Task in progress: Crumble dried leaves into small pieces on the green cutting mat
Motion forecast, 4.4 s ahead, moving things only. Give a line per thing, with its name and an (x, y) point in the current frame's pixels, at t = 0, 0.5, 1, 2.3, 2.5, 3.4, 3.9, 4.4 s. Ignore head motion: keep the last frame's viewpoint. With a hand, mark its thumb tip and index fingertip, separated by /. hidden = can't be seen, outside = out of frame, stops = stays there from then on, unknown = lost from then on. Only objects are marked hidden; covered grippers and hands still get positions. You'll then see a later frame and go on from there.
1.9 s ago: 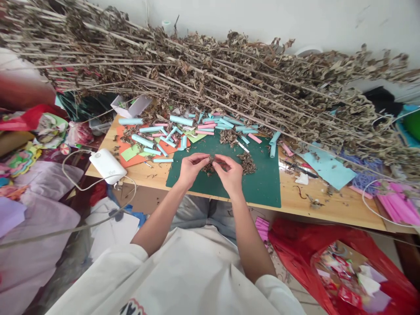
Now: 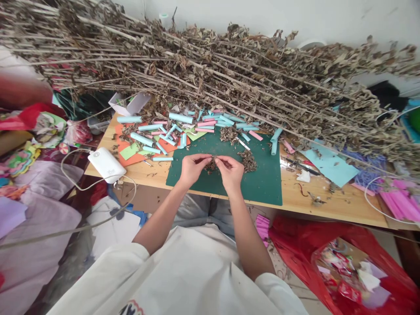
small pile of dried leaf pieces: (248, 161) (248, 161) (248, 161) (245, 159) (237, 166) (237, 165) (243, 164) (250, 162)
left hand: (212, 159)/(212, 156) (212, 163)/(216, 159) (210, 163)/(214, 159) (235, 176)/(242, 171) (226, 171)/(234, 166) (236, 151)/(247, 150) (238, 148)/(255, 148) (219, 143)/(241, 133)
right hand: (217, 159)/(216, 158) (216, 161)/(215, 161) (232, 162)/(227, 161) (240, 167)/(234, 165) (233, 169)/(233, 161) (247, 157)/(238, 157) (232, 151)/(232, 132) (209, 151)/(211, 128)

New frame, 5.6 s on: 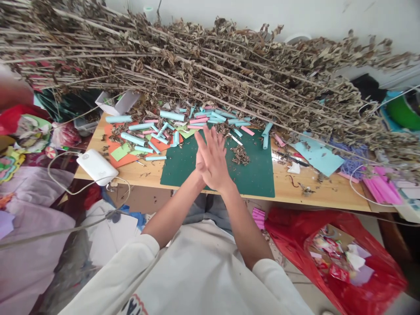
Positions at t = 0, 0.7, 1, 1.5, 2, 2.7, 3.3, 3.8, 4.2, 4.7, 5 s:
pinch of dried leaves: hidden (218, 161) hidden hidden hidden (212, 158) (223, 157) (223, 159) (223, 159) (225, 159) (220, 152)
left hand: (210, 136)/(220, 126) (213, 143)/(229, 136) unknown
right hand: (192, 160)/(198, 130) (219, 137)/(208, 120) (193, 157)/(189, 133) (198, 159)/(203, 126) (200, 149)/(212, 116) unknown

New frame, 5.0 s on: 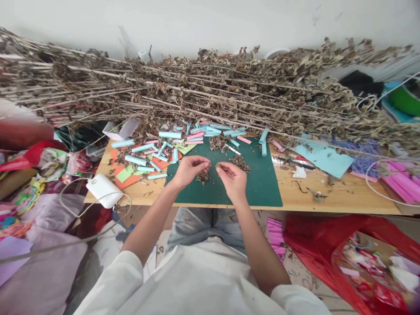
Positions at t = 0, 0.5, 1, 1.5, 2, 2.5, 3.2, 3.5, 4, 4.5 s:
pinch of dried leaves: (217, 165) (207, 167) stops
left hand: (210, 164)/(209, 163) (206, 170)/(208, 171) (201, 172)/(205, 172) (203, 169)/(207, 165) (208, 169)/(208, 164) (208, 171)/(208, 169) stops
right hand: (218, 169)/(217, 165) (209, 169)/(210, 166) (212, 167)/(211, 165) (212, 167)/(214, 164) (212, 167)/(210, 166) (209, 171)/(207, 170) (208, 170)/(207, 166) (211, 168)/(211, 167) (209, 170)/(209, 166) (212, 170)/(210, 167)

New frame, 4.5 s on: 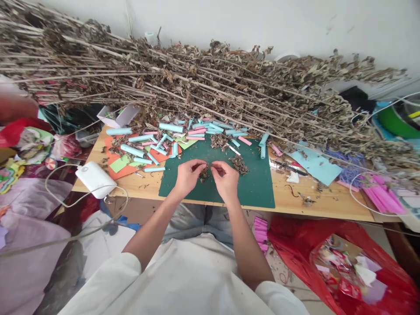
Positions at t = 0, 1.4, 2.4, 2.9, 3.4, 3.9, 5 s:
small pile of crumbled dried leaves: (204, 174) (204, 174) (204, 174) (204, 174) (204, 174) (200, 173) (199, 167)
left hand: (206, 165)/(207, 165) (206, 168)/(209, 165) (208, 169)/(210, 168) (207, 168)/(208, 167) (200, 169)/(205, 167) (195, 169)/(203, 166) (202, 170)/(200, 157)
right hand: (213, 167)/(210, 163) (212, 168)/(213, 164) (211, 168)/(214, 164) (209, 169)/(209, 168) (211, 168)/(208, 166) (211, 167)/(204, 165) (224, 162)/(218, 158)

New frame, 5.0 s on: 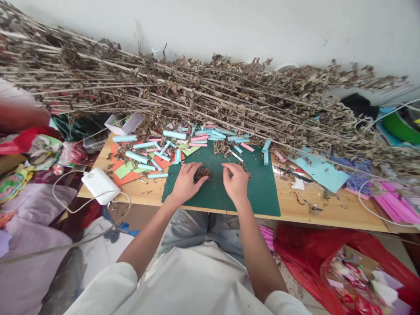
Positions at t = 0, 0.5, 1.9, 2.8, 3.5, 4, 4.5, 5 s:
left hand: (205, 176)/(203, 163) (200, 164)/(205, 166) (211, 170)/(216, 165) (228, 176)/(227, 172) (217, 184)/(219, 183) (234, 180)/(240, 179) (232, 176)/(239, 172) (227, 175)/(232, 171)
right hand: (227, 168)/(221, 165) (254, 171)/(251, 167) (252, 173)/(249, 169) (228, 181)/(226, 172) (221, 185)/(217, 182) (241, 181)/(236, 178) (252, 174)/(248, 170) (244, 177)/(243, 172)

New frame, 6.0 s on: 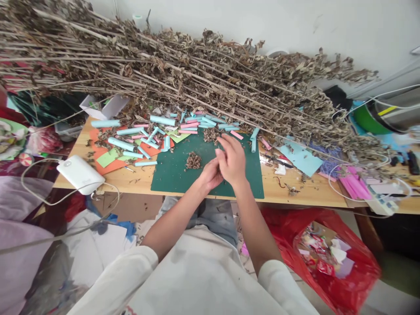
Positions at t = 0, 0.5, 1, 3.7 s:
small pile of dried leaf pieces: (221, 159) (232, 154) stops
left hand: (222, 154)/(230, 151) (202, 141)/(212, 133) unknown
right hand: (219, 151)/(217, 142) (197, 154)/(195, 136) (198, 155)/(198, 134) (214, 153)/(222, 125)

